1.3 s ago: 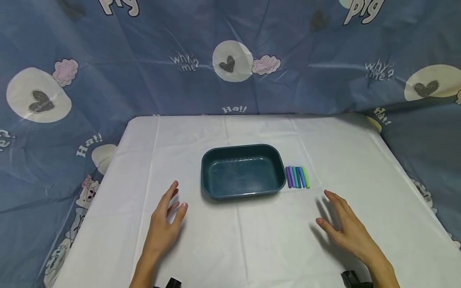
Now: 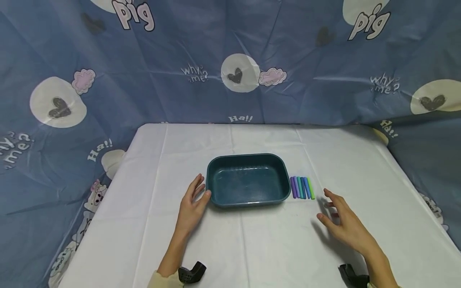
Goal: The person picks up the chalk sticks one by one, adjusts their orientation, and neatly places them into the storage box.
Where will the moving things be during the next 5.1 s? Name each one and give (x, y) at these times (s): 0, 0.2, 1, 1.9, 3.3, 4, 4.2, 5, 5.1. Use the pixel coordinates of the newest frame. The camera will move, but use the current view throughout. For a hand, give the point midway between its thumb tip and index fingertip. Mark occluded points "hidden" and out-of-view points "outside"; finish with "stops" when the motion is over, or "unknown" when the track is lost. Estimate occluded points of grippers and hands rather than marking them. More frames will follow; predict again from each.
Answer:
right hand: (315, 203) (314, 200) (308, 194) (306, 193) (305, 189) (303, 188) (304, 189) (308, 184) (307, 183)

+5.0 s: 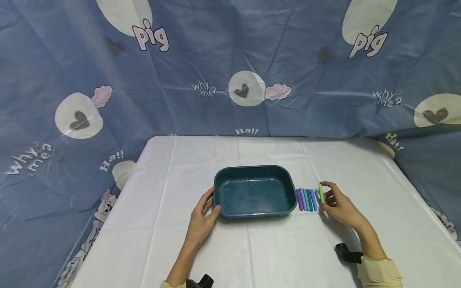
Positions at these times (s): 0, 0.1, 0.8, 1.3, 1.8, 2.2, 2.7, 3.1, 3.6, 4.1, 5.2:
lime green chalk stick: (321, 194) (320, 192) (312, 182) (303, 181) (296, 180) (288, 181) (276, 182) (273, 181) (270, 181) (265, 181) (258, 180)
right hand: (315, 195) (314, 193) (307, 183) (299, 181) (293, 180) (284, 181) (272, 183) (270, 182) (266, 182) (262, 182) (255, 180)

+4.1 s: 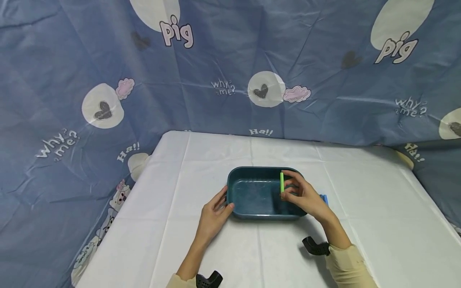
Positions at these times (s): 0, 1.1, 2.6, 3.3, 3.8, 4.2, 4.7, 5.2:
lime green chalk stick: (282, 182) (274, 181) (265, 180) (263, 180) (259, 181) (254, 182) (252, 185) (252, 187)
right hand: (278, 183) (271, 181) (260, 181) (258, 180) (254, 181) (250, 183) (247, 185) (247, 187)

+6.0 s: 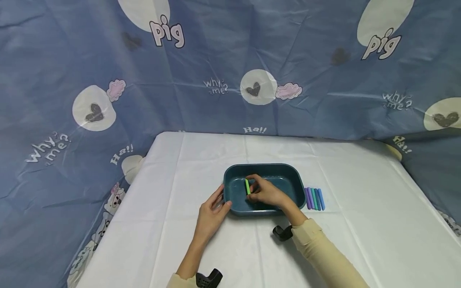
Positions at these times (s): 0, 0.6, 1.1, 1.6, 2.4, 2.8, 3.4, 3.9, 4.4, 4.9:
right hand: (241, 188) (239, 188) (238, 188) (238, 188) (240, 186) (246, 184) (252, 179) (257, 176) (261, 175) (266, 175)

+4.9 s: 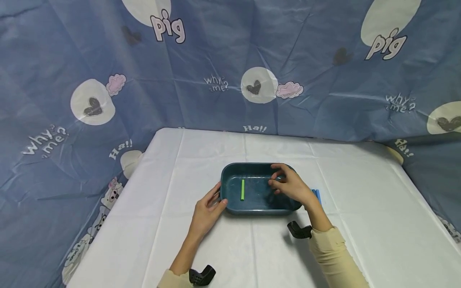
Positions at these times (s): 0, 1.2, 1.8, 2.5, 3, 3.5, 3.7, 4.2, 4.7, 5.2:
right hand: (264, 174) (272, 176) (277, 176) (284, 173) (290, 171) (294, 171) (294, 171) (294, 173) (296, 174) (305, 174)

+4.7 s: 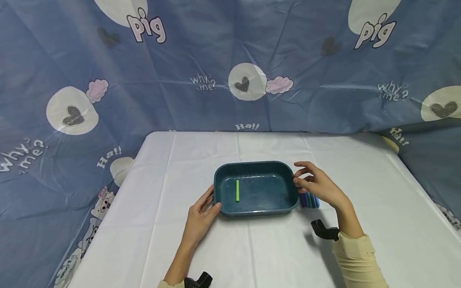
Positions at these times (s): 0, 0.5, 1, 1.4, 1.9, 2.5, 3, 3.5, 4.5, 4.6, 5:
light blue chalk stick: (317, 202) (317, 202) (317, 202) (317, 202) (317, 202) (317, 202) (317, 190) (316, 189) (317, 186) (318, 186) (322, 175)
right hand: (289, 172) (298, 171) (309, 172) (310, 175) (310, 183) (309, 189) (309, 191) (309, 191) (309, 188) (310, 186) (312, 175)

